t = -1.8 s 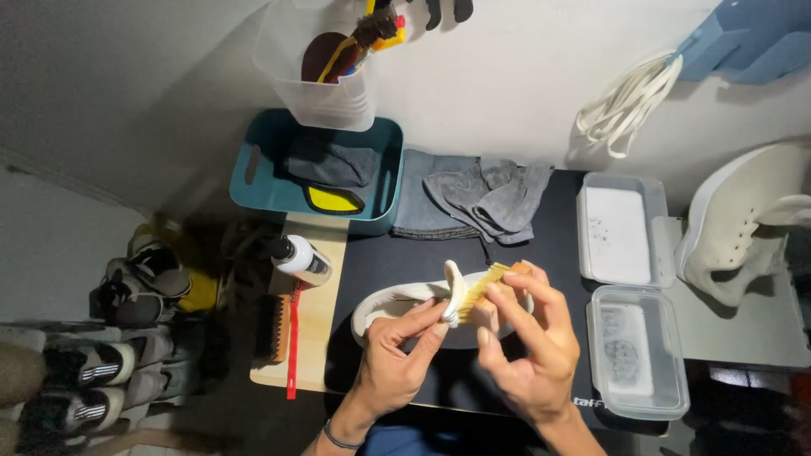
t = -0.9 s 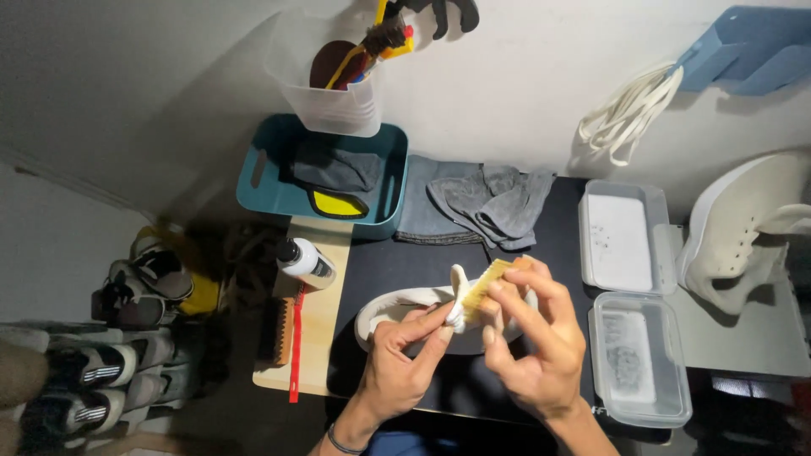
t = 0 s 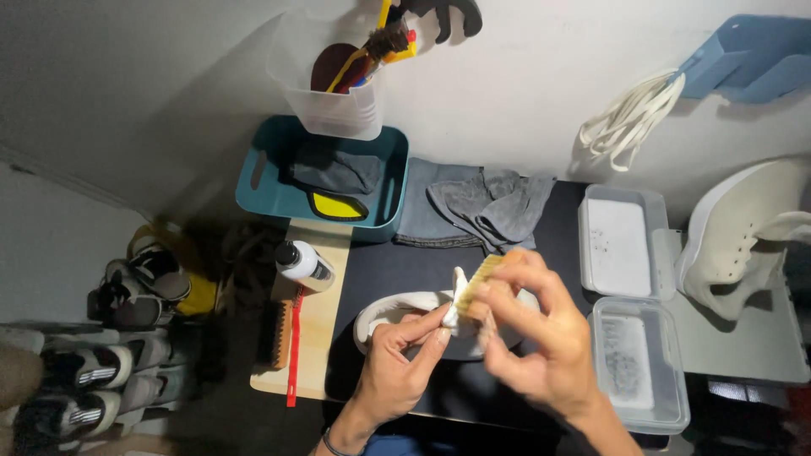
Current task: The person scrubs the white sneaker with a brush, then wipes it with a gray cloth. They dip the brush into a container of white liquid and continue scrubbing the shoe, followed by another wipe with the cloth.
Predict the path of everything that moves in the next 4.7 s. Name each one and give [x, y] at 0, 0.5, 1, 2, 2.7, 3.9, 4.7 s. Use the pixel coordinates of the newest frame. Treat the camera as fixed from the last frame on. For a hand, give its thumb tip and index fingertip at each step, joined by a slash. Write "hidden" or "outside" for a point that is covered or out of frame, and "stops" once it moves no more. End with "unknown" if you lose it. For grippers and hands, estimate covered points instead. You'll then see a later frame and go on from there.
white sneaker: [440, 317] [442, 313] [444, 313] [444, 315] [445, 321] [455, 325] [450, 328]
wooden brush with yellow bristles: [483, 290] [465, 325] [471, 323] [489, 300] [477, 326] [560, 286] [551, 302]
left hand: [446, 333]/[454, 302] [442, 335]/[455, 308] [441, 335]/[459, 308] [449, 334]/[459, 307] [446, 342]/[464, 318] [418, 338]/[436, 306] [398, 333]/[413, 288]
right hand: [477, 313]/[475, 290] [471, 380]/[464, 342] [475, 375]/[459, 344] [483, 342]/[479, 319] [477, 382]/[464, 343] [553, 317]/[585, 300] [515, 199]/[531, 239]

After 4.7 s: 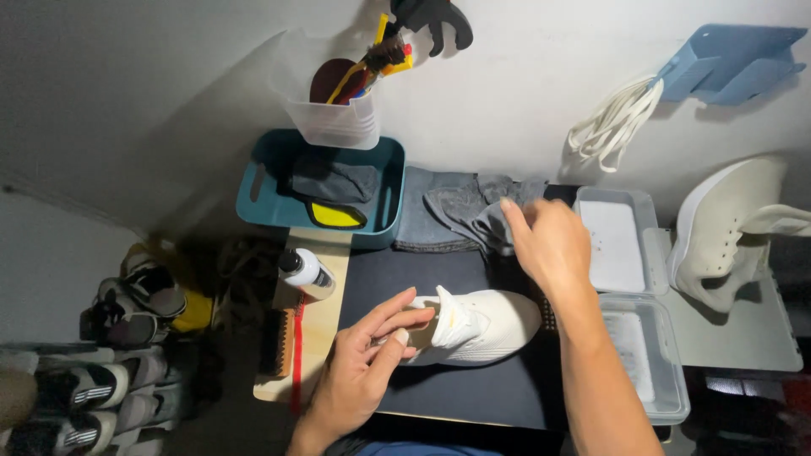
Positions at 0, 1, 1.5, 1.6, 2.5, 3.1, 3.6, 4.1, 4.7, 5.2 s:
white sneaker: [452, 328] [447, 334] [503, 333] [514, 331] [506, 314] [447, 331] [449, 322] [439, 322] [448, 344] [438, 325]
crumpled gray cloth: [479, 213] [489, 276] [453, 308] [461, 298] [462, 296] [468, 286] [459, 277] [483, 261] [476, 290] [545, 294]
left hand: [403, 335]/[415, 291] [420, 329]/[436, 302] [417, 313]/[437, 300] [429, 321]/[445, 291] [429, 296]/[466, 280] [465, 286]/[477, 269] [430, 272]/[421, 256] [456, 309]/[460, 288] [448, 310]/[437, 293] [427, 293]/[450, 309]
right hand: [508, 201]/[526, 240] [537, 293]/[535, 281] [406, 362]/[466, 297] [436, 336]/[468, 285] [460, 326]/[476, 276] [480, 302]/[471, 298] [475, 281]/[472, 298] [495, 286]/[473, 271] [536, 292]/[498, 263] [548, 346]/[564, 306]

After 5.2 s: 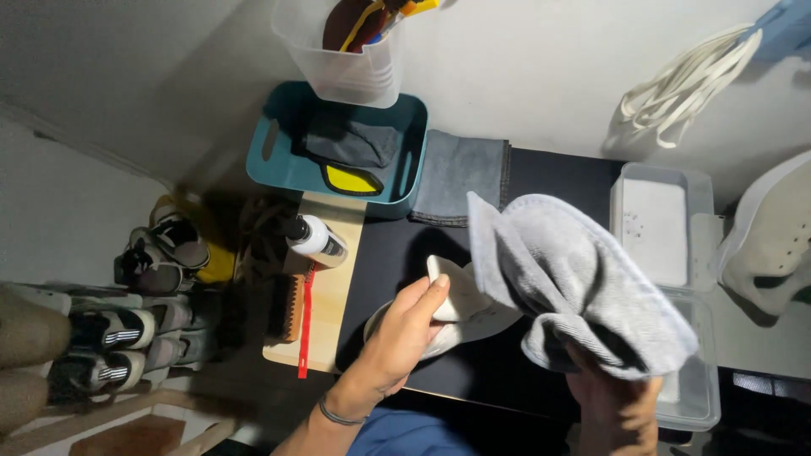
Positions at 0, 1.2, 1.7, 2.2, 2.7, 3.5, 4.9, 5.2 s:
white sneaker: [452, 312] [470, 301] [448, 304] [471, 291] [455, 301] [462, 304] [438, 304] [521, 294]
crumpled gray cloth: [577, 289] [473, 399] [480, 293] [454, 331] [485, 287] [523, 343] [469, 276] [473, 275]
left hand: [444, 276]/[467, 295] [406, 260]/[481, 276] [417, 260]/[479, 270] [408, 259]/[485, 273] [408, 259]/[484, 265] [394, 258]/[476, 271] [400, 262]/[467, 288] [407, 264]/[478, 276]
right hand: [572, 345]/[596, 304] [500, 407]/[514, 392] [460, 303]/[469, 281] [447, 345]/[435, 324] [468, 302]/[459, 270] [554, 331]/[526, 321] [451, 313]/[447, 289] [433, 327]/[442, 282]

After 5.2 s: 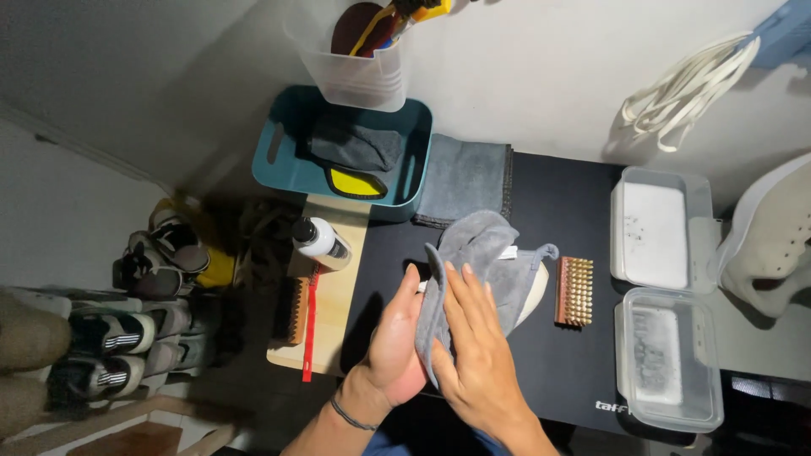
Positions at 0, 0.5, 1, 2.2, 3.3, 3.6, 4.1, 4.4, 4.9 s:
white sneaker: [527, 294] [517, 292] [506, 288] [471, 308] [463, 325] [456, 327] [448, 322] [470, 331] [484, 348]
crumpled gray cloth: [479, 276] [456, 286] [446, 306] [505, 185] stops
left hand: [414, 265]/[484, 277] [405, 267]/[458, 298] [387, 266]/[474, 268] [428, 300]/[464, 278] [494, 271]/[474, 292] [474, 257]/[469, 278] [453, 247]/[442, 276] [431, 272]/[438, 286] [426, 316]/[432, 300]
right hand: [441, 327]/[448, 283] [449, 335]/[426, 308] [485, 342]/[456, 351] [563, 178]/[559, 155] [542, 279]/[524, 286] [535, 274]/[534, 253] [459, 368]/[477, 320] [522, 362]/[503, 322] [553, 361]/[543, 326]

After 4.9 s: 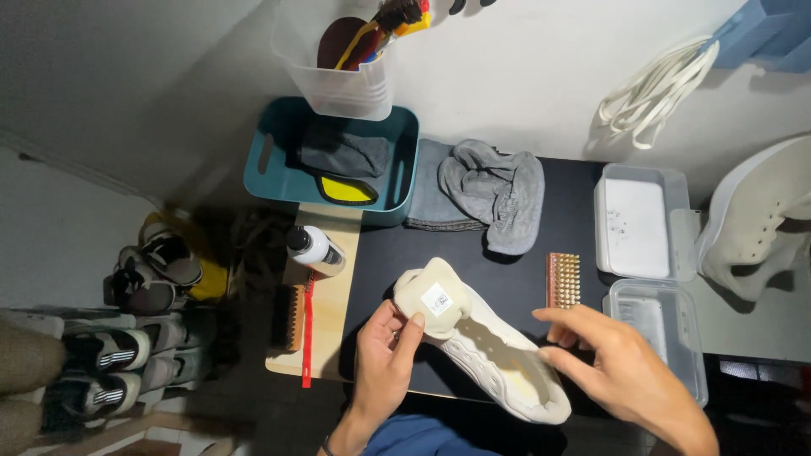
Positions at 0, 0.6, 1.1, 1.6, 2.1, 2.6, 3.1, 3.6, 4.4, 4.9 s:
wooden brush with yellow bristles: [563, 282] [561, 278] [603, 281] [710, 340] [681, 325] [676, 323] [683, 320] [687, 322] outside [726, 327]
left hand: [422, 317]/[428, 301] [432, 325]/[434, 288] [432, 319]/[438, 287] [445, 317]/[447, 288] [439, 314]/[439, 290] [439, 315]/[439, 293] [440, 313]/[440, 291] [438, 311]/[440, 291] [440, 318]/[438, 290] [437, 321]/[437, 286]
right hand: [546, 354]/[536, 321] [541, 297]/[576, 281] [600, 311]/[644, 260] [684, 348]/[710, 320] [648, 332]/[658, 312] [641, 329]/[657, 312] [646, 324]/[668, 323] [655, 330]/[678, 340] [765, 357]/outside [685, 337]/[740, 330]

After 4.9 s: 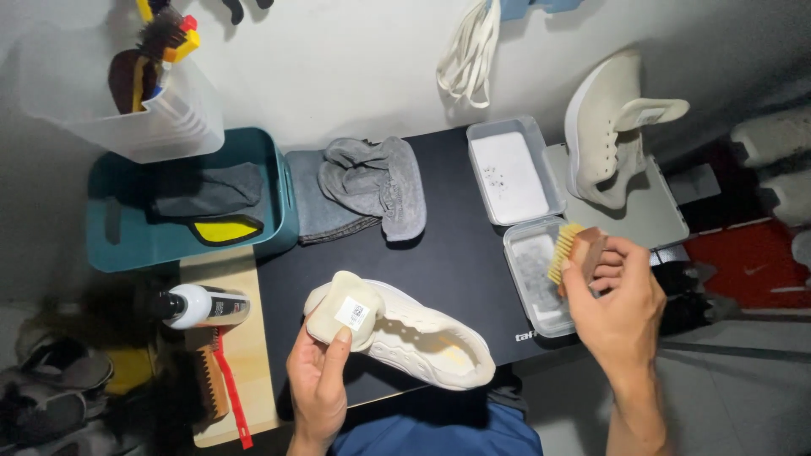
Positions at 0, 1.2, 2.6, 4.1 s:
white sneaker: [399, 331] [367, 343] [367, 354] [371, 346]
wooden brush with yellow bristles: [575, 257] [327, 313] [332, 306] [319, 324]
right hand: [567, 268]/[605, 248] [333, 361]/[313, 336] [334, 337]/[324, 314] [320, 378]/[319, 346]

